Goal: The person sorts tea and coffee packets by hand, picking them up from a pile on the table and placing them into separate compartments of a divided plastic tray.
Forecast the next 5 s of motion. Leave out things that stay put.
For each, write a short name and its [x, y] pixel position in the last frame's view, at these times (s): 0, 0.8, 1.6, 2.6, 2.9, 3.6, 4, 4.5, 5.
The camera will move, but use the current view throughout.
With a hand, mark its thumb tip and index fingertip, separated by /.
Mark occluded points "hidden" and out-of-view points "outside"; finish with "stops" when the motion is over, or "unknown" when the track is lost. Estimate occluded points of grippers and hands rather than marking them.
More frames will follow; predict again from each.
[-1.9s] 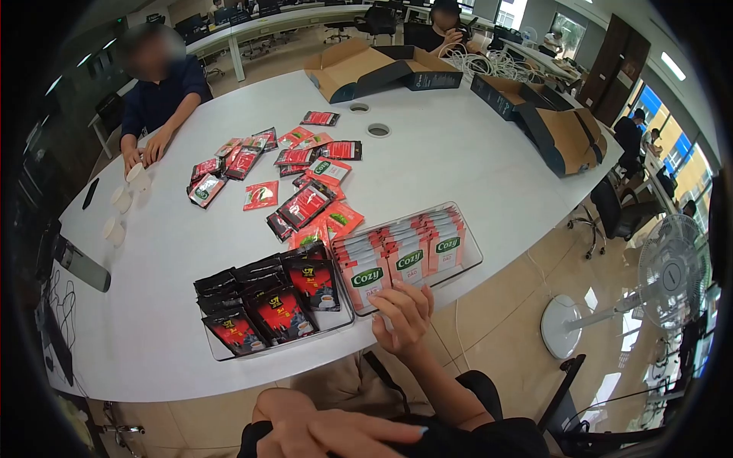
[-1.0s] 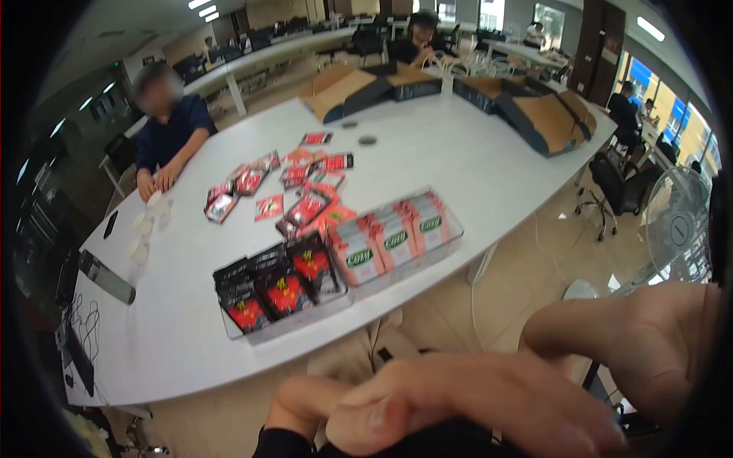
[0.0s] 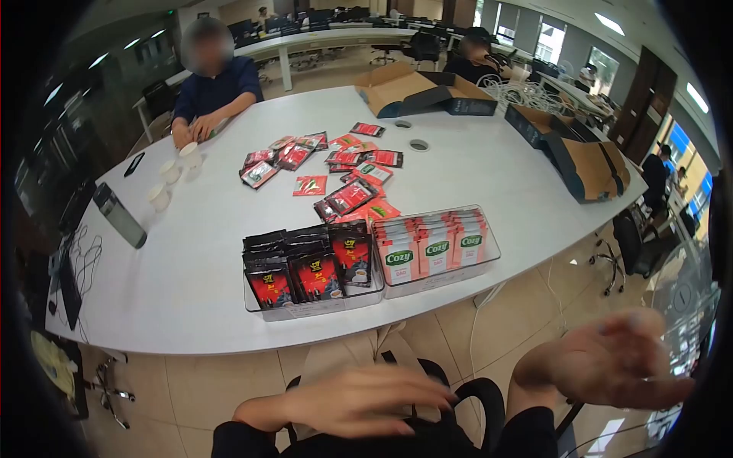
small bunch of black-red coffee packets: [259, 158] [259, 158] [259, 158] [264, 163] [267, 158] [258, 288] [278, 344] [242, 320] [219, 298]
black-red coffee packet: hidden hidden hidden hidden hidden hidden hidden [337, 298] [342, 268]
left hand: [412, 429]/[437, 409] [323, 368]/[320, 356] [240, 428]/[266, 440] [270, 174]/[266, 152] [257, 163]/[263, 151] [246, 290]/[246, 271] [265, 337]/[269, 318] [231, 318]/[228, 303] [211, 301]/[210, 291]
right hand: [615, 394]/[639, 357] [360, 300]/[371, 288] [372, 292]/[371, 288] [376, 291]/[375, 289] [377, 291]/[375, 288] [331, 323]/[338, 303] [304, 348]/[286, 335] [377, 290]/[375, 276] [352, 252]/[351, 244]

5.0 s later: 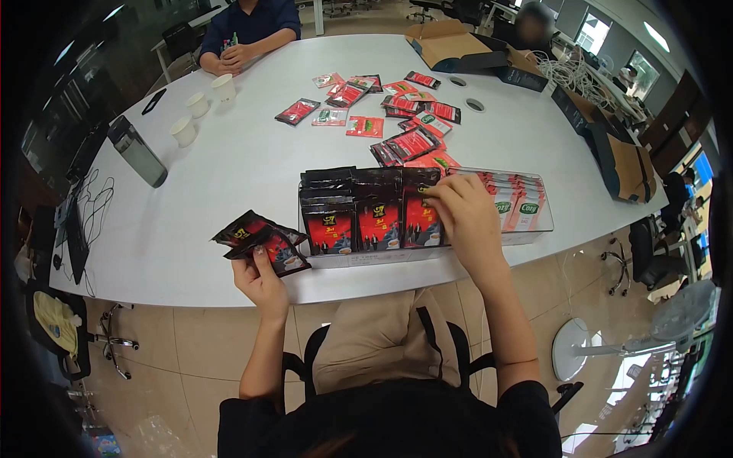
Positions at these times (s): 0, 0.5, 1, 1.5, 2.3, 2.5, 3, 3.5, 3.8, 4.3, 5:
small bunch of black-red coffee packets: [263, 243] [267, 239] [268, 237] [268, 238] [285, 261] [291, 259] [286, 253] [290, 255] [291, 252] [309, 266] [417, 211]
black-red coffee packet: [424, 218] [419, 207] [410, 201] [410, 201] [410, 201] [410, 201] [410, 201] hidden hidden hidden hidden
black-red coffee packet: hidden hidden hidden hidden hidden hidden [345, 233] [417, 216] [414, 213] [418, 202] hidden
left hand: [254, 246]/[253, 235] [259, 247]/[258, 234] [260, 246]/[259, 232] [261, 246]/[259, 233] [273, 261]/[276, 254] [283, 253]/[286, 248] [277, 244]/[280, 239] [279, 249]/[281, 241] [278, 248]/[280, 237] [302, 259]/[299, 256] [312, 265]/[314, 266]
right hand: [432, 202]/[433, 193] [394, 267]/[407, 248] [384, 281]/[388, 242] [379, 275]/[374, 234] [383, 278]/[392, 244] [378, 277]/[384, 244] [384, 231]/[384, 225] [436, 203]/[436, 190] [385, 253]/[400, 242] [376, 257]/[397, 239] [445, 209]/[441, 194]

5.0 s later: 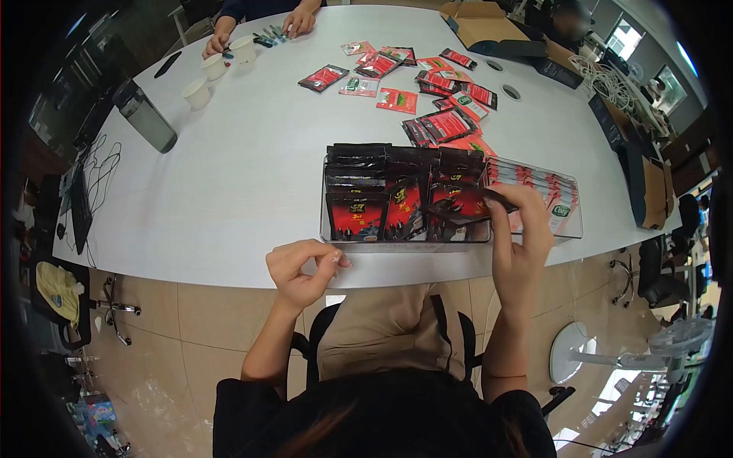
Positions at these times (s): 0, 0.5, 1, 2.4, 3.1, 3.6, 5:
pink Cozy tea packet: [396, 100] [396, 100] [396, 100] [396, 100] [396, 100] [409, 97] [476, 110]
left hand: [334, 252]/[336, 253] [361, 216]/[358, 181] [358, 214]/[356, 185] [347, 216]/[334, 172] [322, 134]/[329, 121] [398, 106]/[411, 97] [461, 119]/[463, 118]
right hand: [491, 206]/[491, 190] [391, 214]/[396, 173] [411, 196]/[416, 172] [412, 247]/[422, 221] [456, 248]/[461, 234] [466, 249]/[462, 234] [467, 251]/[466, 235]

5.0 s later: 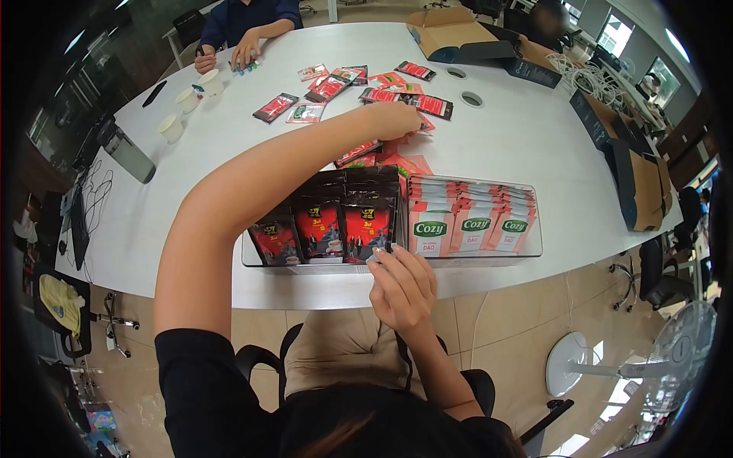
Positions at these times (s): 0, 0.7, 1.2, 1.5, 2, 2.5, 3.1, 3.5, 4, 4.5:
pink Cozy tea packet: [421, 124] [337, 214] [291, 254] [296, 243] [316, 258] stops
pink Cozy tea packet: hidden [374, 251] [479, 222] [426, 239] [427, 225] [428, 231] stops
pink Cozy tea packet: hidden hidden [312, 267] [316, 253] [335, 277] [327, 280] [335, 296] [486, 219] [473, 237] [475, 229]
left hand: [405, 135]/[408, 133] [340, 248]/[341, 222] [299, 271]/[295, 253] [299, 269]/[295, 247] [311, 276]/[320, 256] [313, 270]/[299, 257] [319, 276]/[318, 257] [311, 266]/[310, 256] stops
right hand: [382, 278]/[374, 263] [390, 278]/[419, 251] [487, 236]/[510, 212] [441, 226]/[431, 202] [413, 263]/[420, 248] [346, 271]/[355, 246] [348, 292]/[339, 278] [502, 225]/[496, 208] [466, 253]/[468, 238] [437, 279]/[436, 243]

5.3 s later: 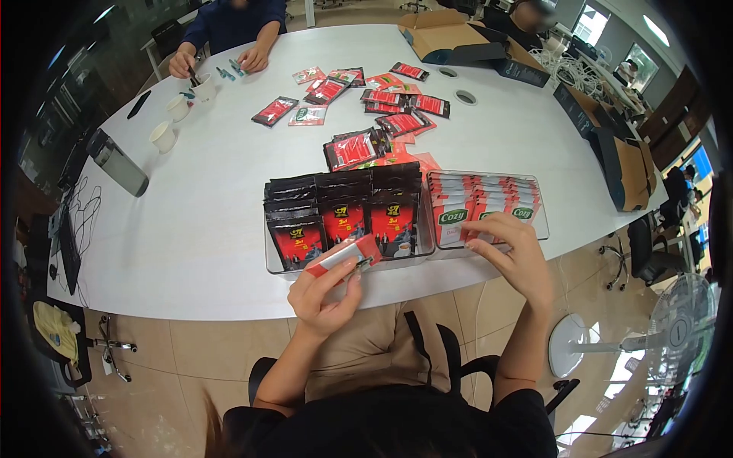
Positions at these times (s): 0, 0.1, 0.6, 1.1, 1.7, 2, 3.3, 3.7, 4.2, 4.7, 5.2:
pink Cozy tea packet: [346, 258] [353, 258] [364, 269] [384, 265] [535, 209] [527, 223] [522, 220] stops
thick stack of black-red coffee packets: [356, 150] [356, 150] [356, 150] [356, 150] [356, 150] [356, 150] [356, 150] [356, 150] [361, 149] [327, 94] [328, 71]
left hand: [353, 269]/[350, 257] [362, 269]/[357, 257] [348, 275]/[307, 270] [354, 278]/[346, 272] outside/[215, 457] unknown
right hand: [469, 253]/[469, 225] [462, 250]/[463, 216] [390, 273]/[390, 254] [373, 276]/[376, 251] [558, 212]/[554, 202] [543, 219]/[541, 205] [447, 248]/[441, 215] [439, 251]/[444, 236] [422, 265]/[428, 247] stops

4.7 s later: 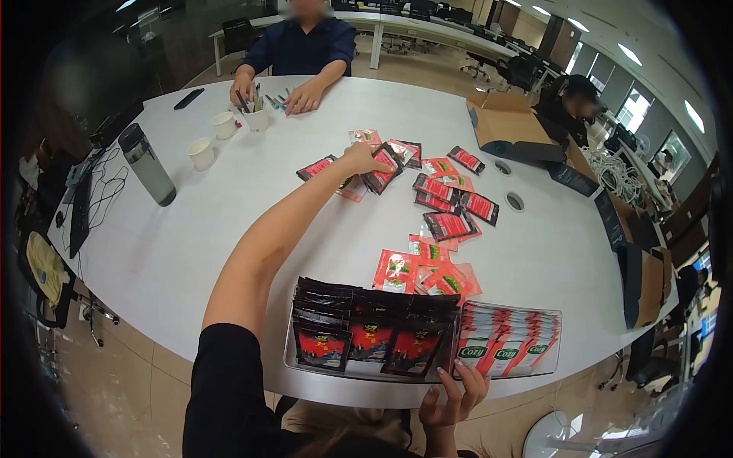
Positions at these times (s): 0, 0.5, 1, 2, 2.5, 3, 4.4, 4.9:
thick stack of black-red coffee packets: [381, 168] [391, 152] [333, 411] [224, 333] [230, 338] [238, 341] hidden [238, 355]
black-red coffee packet: hidden hidden [350, 435] [409, 339] [447, 354] [373, 360] [368, 349] [362, 355]
left hand: [393, 174]/[375, 166] [393, 167]/[379, 155] [317, 417]/[324, 411] [231, 337]/[221, 317] [239, 346]/[224, 324] [247, 347]/[235, 327] unknown
right hand: [435, 388]/[442, 373] [435, 386]/[441, 373] [355, 421]/[370, 364] [395, 358]/[433, 321] [439, 357]/[455, 330] [393, 385]/[380, 351] [337, 393]/[334, 350] [337, 401]/[335, 371]

